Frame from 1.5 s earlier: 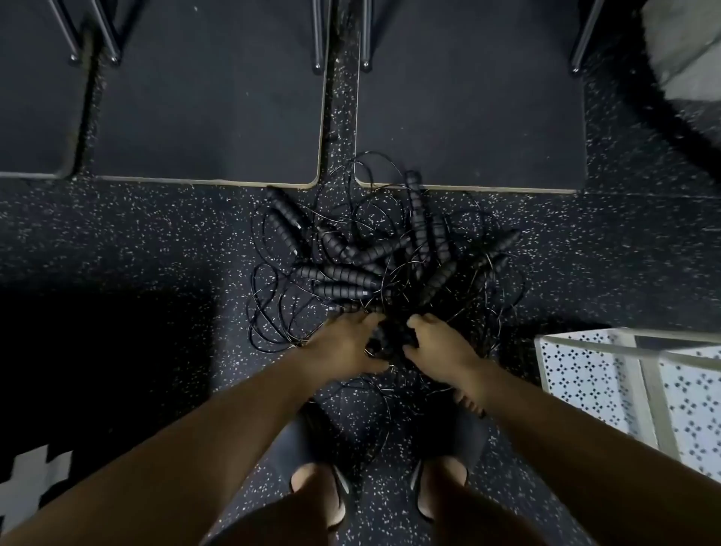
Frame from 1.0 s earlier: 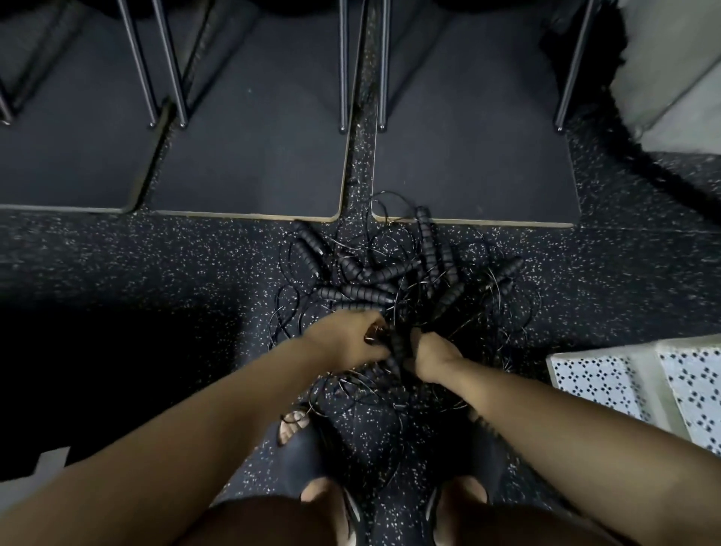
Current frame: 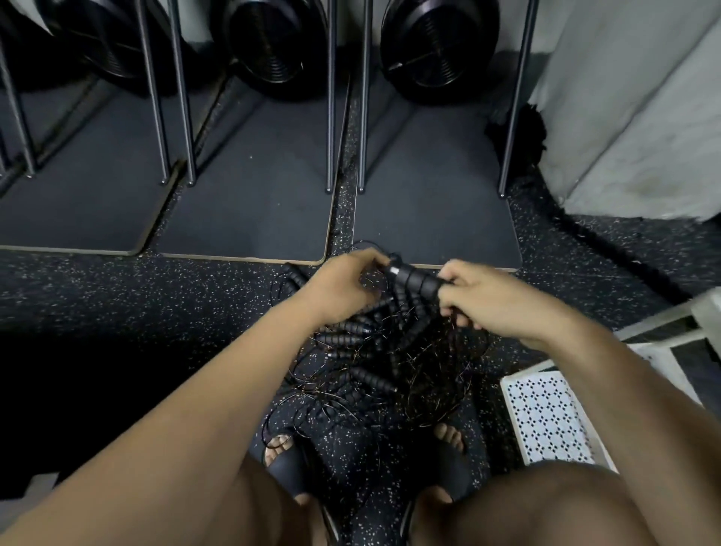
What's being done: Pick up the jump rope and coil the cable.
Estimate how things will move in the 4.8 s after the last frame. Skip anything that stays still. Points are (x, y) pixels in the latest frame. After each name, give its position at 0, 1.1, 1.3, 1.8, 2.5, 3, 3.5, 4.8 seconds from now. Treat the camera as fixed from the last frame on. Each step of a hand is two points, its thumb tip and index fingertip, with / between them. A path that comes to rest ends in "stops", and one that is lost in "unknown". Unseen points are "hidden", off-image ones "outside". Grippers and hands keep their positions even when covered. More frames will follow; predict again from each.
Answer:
black jump rope with foam handles: (419, 283) (378, 269) (405, 244) (534, 194) (386, 262) (492, 216) (455, 243) (474, 226)
left hand: (375, 293)/(389, 269) (343, 214)/(352, 208) (347, 209)/(355, 222) (415, 300)/(423, 312) (355, 217)/(370, 218) (415, 266)/(424, 290) (399, 250)/(401, 257) (386, 258)/(388, 252)
right hand: (438, 296)/(435, 298) (354, 295)/(359, 296) (374, 263)/(380, 269) (494, 187)/(494, 193) (370, 297)/(374, 293) (449, 220)/(453, 217) (421, 261)/(422, 245) (433, 226)/(439, 224)

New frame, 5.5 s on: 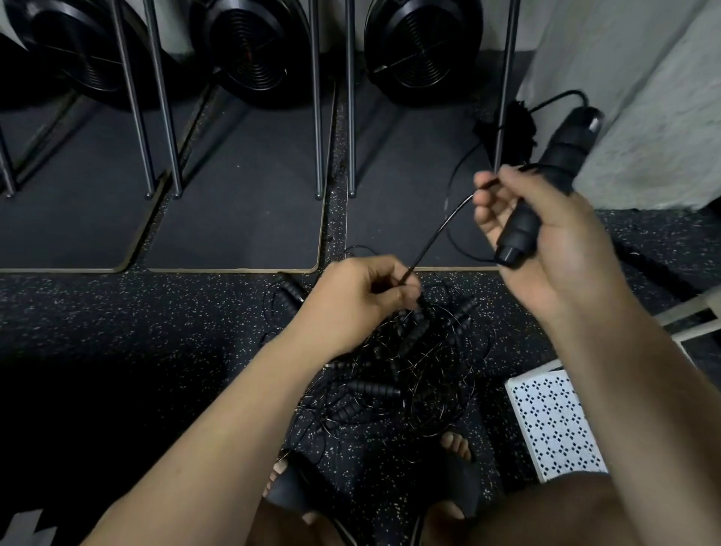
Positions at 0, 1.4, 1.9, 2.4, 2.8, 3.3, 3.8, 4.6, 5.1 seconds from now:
black jump rope with foam handles: (549, 186) (577, 180) (576, 193) (425, 262) (403, 265) (540, 209) (450, 250) (502, 204) (449, 251)
left hand: (415, 293)/(414, 296) (358, 310)/(373, 301) (390, 304)/(385, 310) (379, 242)/(368, 259) (345, 226)/(351, 258) (428, 323)/(428, 340) (384, 245)/(381, 263) (418, 291)/(430, 309) (406, 274)/(400, 290)
right hand: (500, 176)/(499, 176) (522, 169)/(531, 175) (532, 174)/(527, 180) (391, 281)/(388, 269) (378, 310)/(381, 295) (494, 201)/(500, 199) (415, 267)/(409, 257) (455, 210)/(454, 196) (416, 269)/(419, 258)

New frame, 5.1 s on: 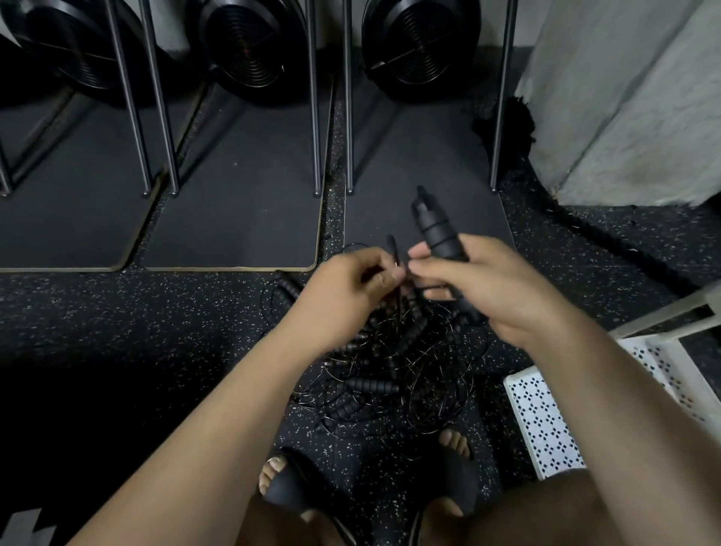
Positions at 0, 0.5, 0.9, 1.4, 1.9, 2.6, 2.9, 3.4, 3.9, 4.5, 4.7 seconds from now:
black jump rope with foam handles: (445, 248) (396, 262) (462, 219) (494, 213) (431, 248) (475, 218) (513, 207) (440, 245) (417, 241) (530, 191) (500, 213)
left hand: (402, 271)/(396, 288) (338, 220)/(347, 237) (400, 249)/(414, 298) (446, 338)/(445, 326) (369, 230)/(365, 237) (413, 311)/(432, 318) (423, 325)/(434, 326) (375, 236)/(387, 233) (347, 225)/(356, 242) (431, 340)/(447, 340) (424, 309)/(430, 306)
right hand: (412, 266)/(415, 255) (380, 303)/(385, 293) (421, 232)/(410, 215) (452, 205)/(455, 193) (396, 262)/(391, 255) (428, 231)/(435, 210) (469, 205)/(475, 190) (403, 243)/(396, 244) (386, 280)/(393, 262) (482, 189)/(492, 174) (458, 217)/(459, 204)

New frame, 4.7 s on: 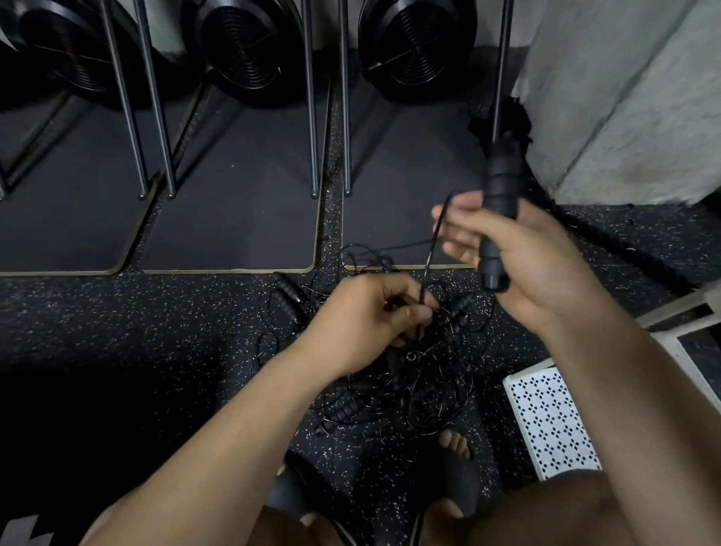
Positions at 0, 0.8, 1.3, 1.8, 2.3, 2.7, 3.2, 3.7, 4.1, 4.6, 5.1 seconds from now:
black jump rope with foam handles: (498, 214) (397, 250) (399, 247) (450, 258) (403, 258) (383, 261) (388, 255) (379, 246) (382, 251) (386, 242) (464, 206)
left hand: (422, 311)/(429, 308) (355, 227)/(357, 226) (352, 222)/(354, 228) (425, 297)/(420, 288) (388, 233)/(380, 228) (356, 226)/(354, 216) (366, 229)/(365, 220) (352, 224)/(355, 221) (345, 213)/(341, 211) (359, 223)/(379, 263) (385, 228)/(388, 264)
right hand: (456, 218)/(457, 205) (372, 288)/(371, 258) (365, 290)/(371, 259) (432, 224)/(441, 208) (427, 228)/(410, 232) (399, 234)/(391, 216) (401, 228)/(400, 204) (343, 277)/(391, 200) (352, 287)/(376, 222) (364, 304)/(370, 245) (434, 241)/(451, 200)

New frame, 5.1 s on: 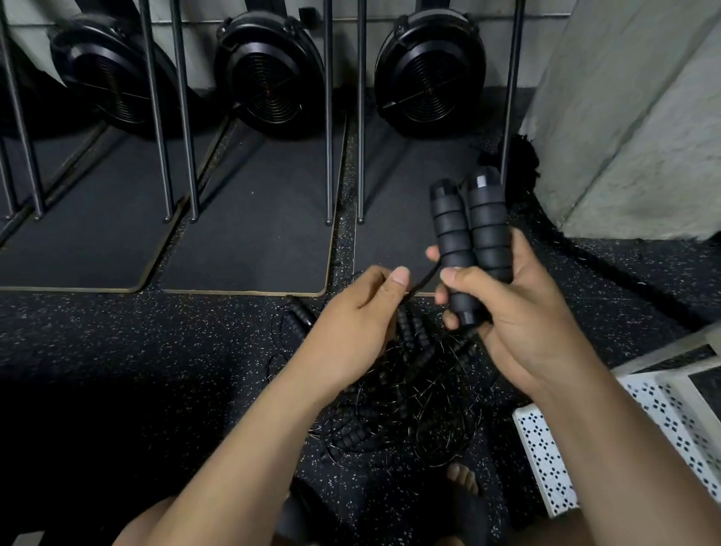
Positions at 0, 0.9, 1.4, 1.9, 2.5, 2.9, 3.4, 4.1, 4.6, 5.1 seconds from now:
black jump rope with foam handles: (473, 248) (431, 289) (420, 342) (423, 288) (430, 318) (389, 424) (444, 259) (405, 377) (395, 319) (440, 283)
left hand: (400, 265)/(402, 297) (383, 269)/(399, 294) (388, 278)/(384, 260) (377, 268)/(391, 290) (404, 291)/(399, 250) (417, 299)/(412, 284) (402, 294)/(403, 315) (426, 335)/(416, 294) (370, 317)/(370, 337) (410, 322)/(410, 268)
right hand: (445, 279)/(461, 241) (435, 359)/(402, 281) (426, 392)/(419, 346) (430, 350)/(402, 284) (424, 356)/(426, 313) (437, 461)/(391, 406) (440, 298)/(439, 264) (427, 408)/(396, 364) (432, 377)/(406, 330) (435, 312)/(456, 290)

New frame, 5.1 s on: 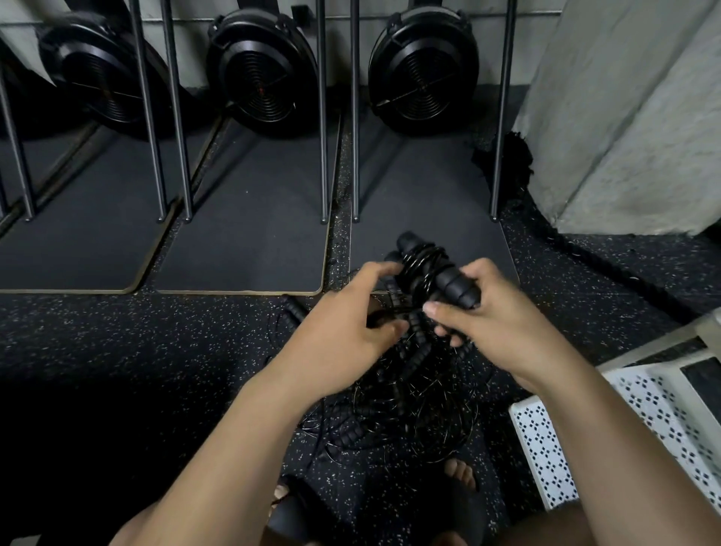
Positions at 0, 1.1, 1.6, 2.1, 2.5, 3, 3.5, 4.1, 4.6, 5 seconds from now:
black jump rope with foam handles: (435, 279) (411, 271) (426, 282) (399, 336) (363, 371) (407, 247) (421, 293) (454, 244) (421, 247) (397, 258)
left hand: (405, 318)/(405, 264) (395, 288)/(392, 315) (409, 318)/(406, 279) (401, 331)/(397, 313) (373, 288)/(381, 305) (393, 280)/(416, 276) (394, 310)/(407, 296) (400, 295)/(404, 300) (379, 300)/(386, 295) (359, 292)/(366, 282)
right hand: (430, 308)/(450, 285) (446, 314)/(416, 296) (432, 313)/(452, 292) (407, 364)/(394, 333) (417, 372)/(395, 351) (428, 276)/(409, 262) (415, 343)/(404, 306) (436, 270)/(440, 245) (401, 290)/(425, 255) (388, 300)/(399, 272)

